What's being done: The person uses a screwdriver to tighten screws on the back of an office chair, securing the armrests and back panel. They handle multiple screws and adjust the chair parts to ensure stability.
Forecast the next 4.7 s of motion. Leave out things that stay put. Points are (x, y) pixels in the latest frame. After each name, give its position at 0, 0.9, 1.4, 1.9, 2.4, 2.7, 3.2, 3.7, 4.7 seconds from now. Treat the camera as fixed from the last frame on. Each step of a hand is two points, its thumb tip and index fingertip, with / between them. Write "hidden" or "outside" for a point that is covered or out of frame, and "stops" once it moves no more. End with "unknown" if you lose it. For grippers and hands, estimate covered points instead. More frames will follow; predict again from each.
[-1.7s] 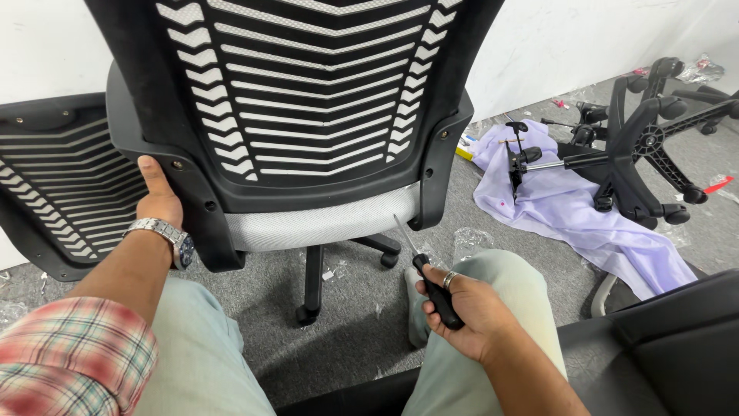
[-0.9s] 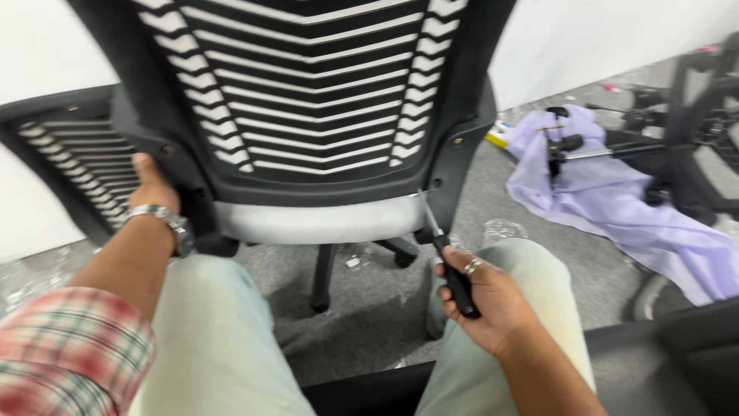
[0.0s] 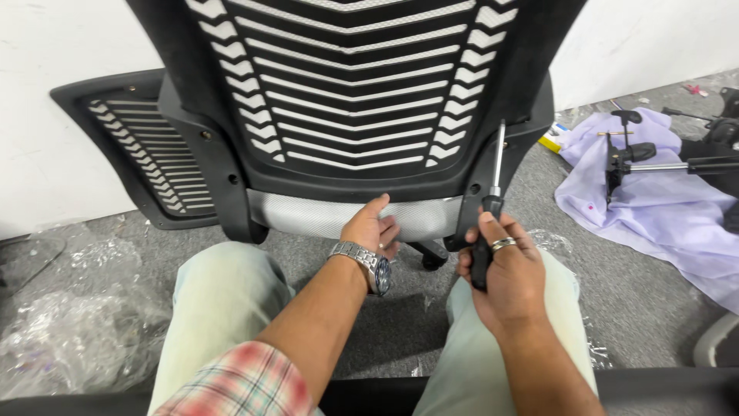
black-handled screwdriver: (491, 210) (491, 211) (492, 212) (489, 221) (496, 256) (498, 264) (502, 273) (495, 254) (496, 251)
office chair with black slatted back and grey seat: (346, 121) (350, 117) (348, 118) (341, 118) (343, 133) stops
left hand: (385, 196)/(382, 206) (343, 148)/(359, 187) (336, 154)/(367, 177) (348, 164)/(366, 183) (350, 186)/(368, 196) (343, 195)/(368, 203) (450, 207)/(450, 218) (487, 192)/(502, 204) (489, 192)/(503, 205)
right hand: (488, 216)/(481, 216) (491, 217)/(480, 213) (493, 216)/(482, 214) (489, 225)/(477, 225) (494, 257)/(476, 251) (496, 264)/(476, 258) (495, 276)/(482, 275) (499, 259)/(480, 257) (501, 253)/(480, 256)

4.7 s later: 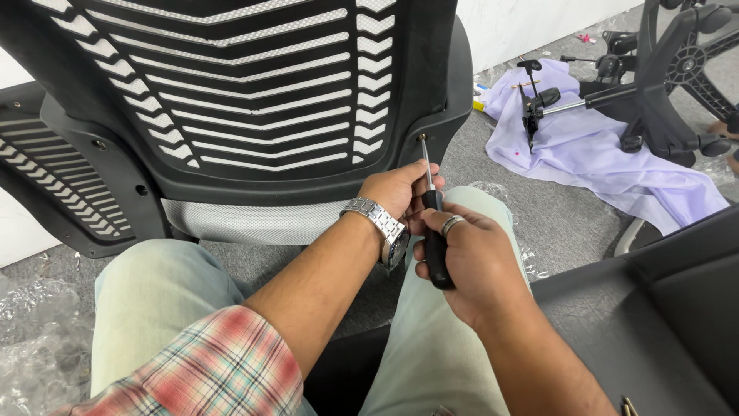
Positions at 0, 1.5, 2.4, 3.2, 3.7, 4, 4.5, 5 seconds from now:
right hand: (433, 212)/(416, 218) (435, 197)/(418, 205) (441, 196)/(426, 197) (431, 201)/(423, 191) (449, 198)/(429, 188) (431, 204)/(426, 196) (434, 201)/(425, 191) (429, 208)/(429, 200)

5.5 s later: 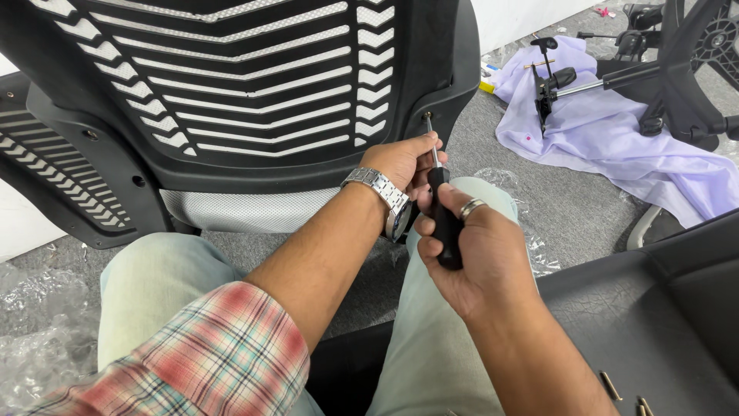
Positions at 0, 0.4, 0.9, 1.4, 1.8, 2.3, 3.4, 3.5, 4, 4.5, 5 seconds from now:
right hand: (450, 190)/(435, 191) (448, 190)/(435, 196) (453, 191)/(439, 193) (445, 193)/(442, 190) (450, 189)/(439, 183) (451, 190)/(437, 194) (427, 208)/(451, 186) (421, 199)/(445, 185) (450, 186)/(443, 182) (417, 202)/(444, 190) (464, 187)/(446, 183)

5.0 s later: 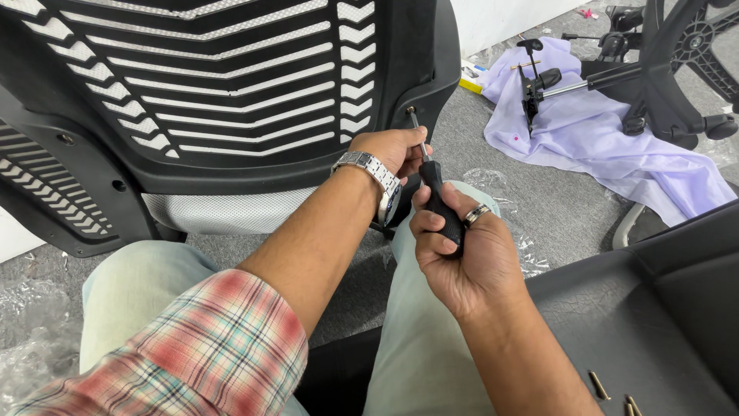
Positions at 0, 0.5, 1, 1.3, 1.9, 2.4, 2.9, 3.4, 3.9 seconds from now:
right hand: (451, 188)/(433, 185) (418, 197)/(423, 187) (445, 185)/(425, 184) (415, 198)/(428, 183) (447, 183)/(427, 180) (416, 193)/(421, 176) (447, 182)/(425, 177) (413, 195)/(423, 177) (449, 179)/(428, 176)

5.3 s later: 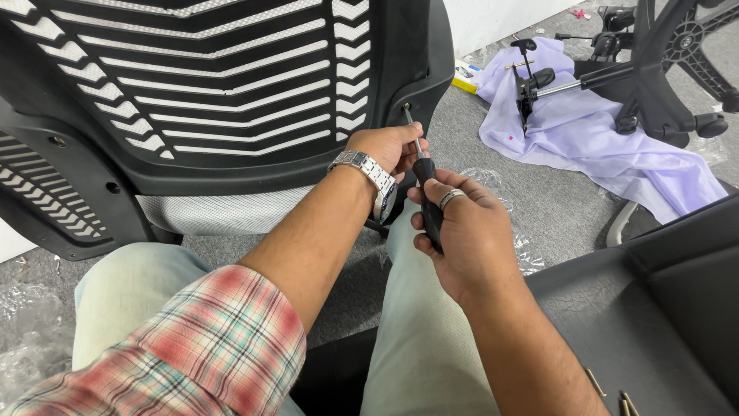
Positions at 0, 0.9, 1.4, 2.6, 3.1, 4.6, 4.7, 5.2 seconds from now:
right hand: (434, 183)/(426, 173) (450, 178)/(424, 176) (421, 182)/(417, 176) (420, 186)/(416, 179) (447, 177)/(425, 176) (428, 186)/(420, 176) (432, 185)/(417, 176) (446, 181)/(415, 160)

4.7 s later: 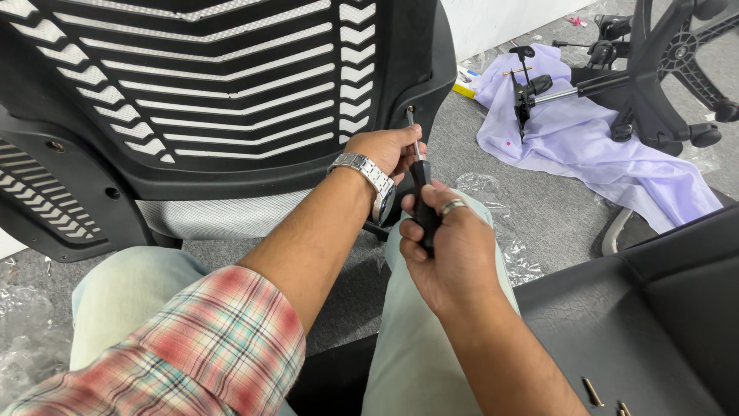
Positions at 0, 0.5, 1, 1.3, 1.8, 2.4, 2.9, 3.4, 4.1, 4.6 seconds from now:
right hand: (432, 189)/(417, 180) (446, 185)/(415, 164) (432, 187)/(422, 182) (446, 181)/(422, 174) (427, 191)/(429, 182) (449, 175)/(422, 166) (417, 190)/(424, 182) (438, 177)/(427, 182) (414, 187)/(425, 171) (444, 175)/(424, 175)

